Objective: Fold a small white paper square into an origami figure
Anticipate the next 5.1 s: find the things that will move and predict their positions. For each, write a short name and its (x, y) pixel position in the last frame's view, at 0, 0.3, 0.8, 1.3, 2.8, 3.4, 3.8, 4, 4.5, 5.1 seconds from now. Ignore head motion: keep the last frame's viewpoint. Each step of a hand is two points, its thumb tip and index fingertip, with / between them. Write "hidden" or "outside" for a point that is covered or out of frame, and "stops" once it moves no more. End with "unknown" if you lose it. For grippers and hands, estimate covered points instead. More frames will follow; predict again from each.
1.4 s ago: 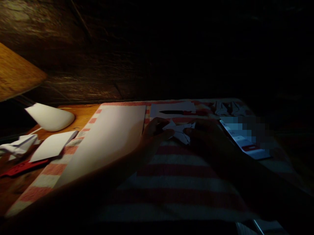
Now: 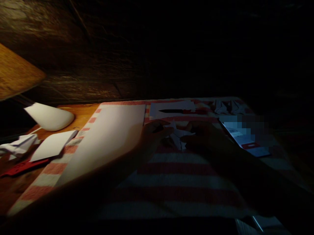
white folded paper origami figure: (177, 136) (174, 140) (183, 149) (183, 144) (178, 153) (177, 152) (178, 153) (177, 153) (177, 154) (178, 151)
left hand: (175, 129)/(171, 126) (177, 132)/(173, 132) (167, 121)/(174, 125) (141, 134)/(154, 130) (162, 188)/(181, 160) (164, 182)/(181, 160) (161, 179)/(177, 160) (161, 180)/(175, 161) stops
right hand: (179, 139)/(186, 136) (177, 148)/(177, 143) (184, 138)/(185, 143) (182, 133)/(179, 138) (194, 197)/(181, 156) (195, 192)/(181, 160) (196, 193)/(182, 160) (197, 193)/(183, 159) (198, 197)/(182, 156) (199, 194)/(183, 150)

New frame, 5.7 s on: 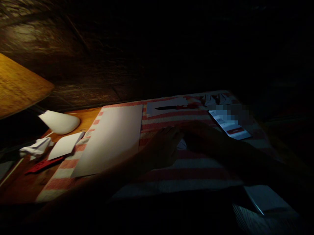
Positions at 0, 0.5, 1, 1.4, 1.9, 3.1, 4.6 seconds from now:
white folded paper origami figure: (182, 143) (172, 124) (169, 120) (172, 116) (167, 119) (167, 119) (166, 123)
left hand: (177, 151)/(185, 137) (166, 123)/(169, 121) (162, 121)/(164, 119) (154, 115)/(156, 118) (165, 127)/(164, 126) (168, 130)/(166, 119) (170, 133)/(169, 130)
right hand: (189, 140)/(176, 127) (183, 115)/(179, 116) (173, 117)/(177, 116) (182, 121)/(181, 121) (178, 125)/(173, 119) (173, 129)/(170, 119) (175, 131)/(175, 132)

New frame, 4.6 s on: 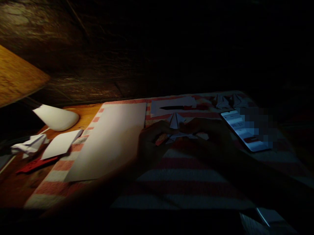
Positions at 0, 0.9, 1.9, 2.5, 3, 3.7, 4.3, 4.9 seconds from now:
white folded paper origami figure: (175, 127) (176, 127) (178, 128) (179, 126) (178, 126) (177, 126) (178, 121) (181, 120)
left hand: (179, 139)/(178, 135) (179, 138)/(178, 135) (175, 140)/(179, 139) (175, 141)/(178, 140) (174, 139)/(178, 138) (177, 140)/(181, 142) (180, 134)/(179, 136) (176, 133)/(176, 130)
right hand: (186, 137)/(186, 139) (186, 138)/(185, 137) (189, 144)/(182, 135) (192, 143)/(183, 136) (191, 140)/(184, 139) (191, 141)/(181, 140) (185, 137)/(180, 132) (190, 131)/(186, 129)

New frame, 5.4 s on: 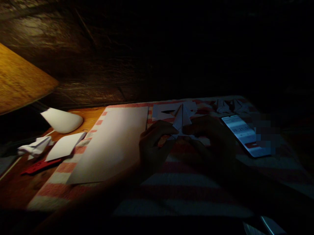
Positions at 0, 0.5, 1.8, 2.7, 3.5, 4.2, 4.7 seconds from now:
white folded paper origami figure: (182, 124) (180, 125) (179, 125) (181, 128) (183, 144) (182, 150) (182, 152)
left hand: (177, 136)/(179, 135) (176, 134)/(178, 135) (180, 138)/(180, 136) (166, 132)/(164, 122) (184, 145)/(178, 133) (177, 144)/(178, 142) (176, 143)/(175, 143)
right hand: (188, 138)/(185, 134) (187, 135)/(185, 133) (184, 136)/(185, 135) (189, 140)/(193, 137) (185, 137)/(185, 135) (183, 142)/(183, 143) (180, 141)/(182, 143)

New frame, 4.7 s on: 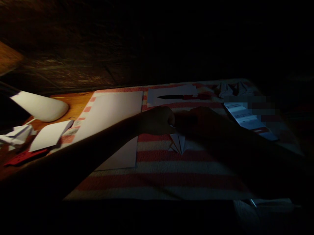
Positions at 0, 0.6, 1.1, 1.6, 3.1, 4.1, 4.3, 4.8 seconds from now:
left hand: (173, 131)/(171, 131) (172, 131)/(172, 130) (176, 131)/(175, 130) (176, 131)/(173, 130) (173, 133)/(170, 139) (166, 139)/(175, 137) (159, 138)/(174, 136) (164, 139)/(175, 136)

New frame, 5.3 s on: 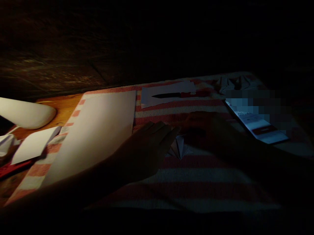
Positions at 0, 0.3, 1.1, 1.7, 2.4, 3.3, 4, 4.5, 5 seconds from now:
white folded paper origami figure: (178, 144) (178, 145) (178, 147) (177, 148) (170, 132) (169, 138) (168, 135) (167, 138) (167, 143)
left hand: (166, 145)/(177, 136) (166, 147)/(178, 138) (165, 146)/(176, 141) (172, 130)/(177, 138) (165, 133)/(168, 128) (170, 132)/(167, 136) (171, 135)/(169, 138) (171, 139)/(171, 143) (172, 136)/(169, 141)
right hand: (186, 135)/(176, 132) (185, 135)/(181, 133) (186, 135)/(176, 132) (182, 138)/(182, 135) (172, 135)/(172, 133) (173, 133)/(176, 137) (175, 132)/(176, 133) (180, 134)/(177, 136) (176, 135)/(185, 138)

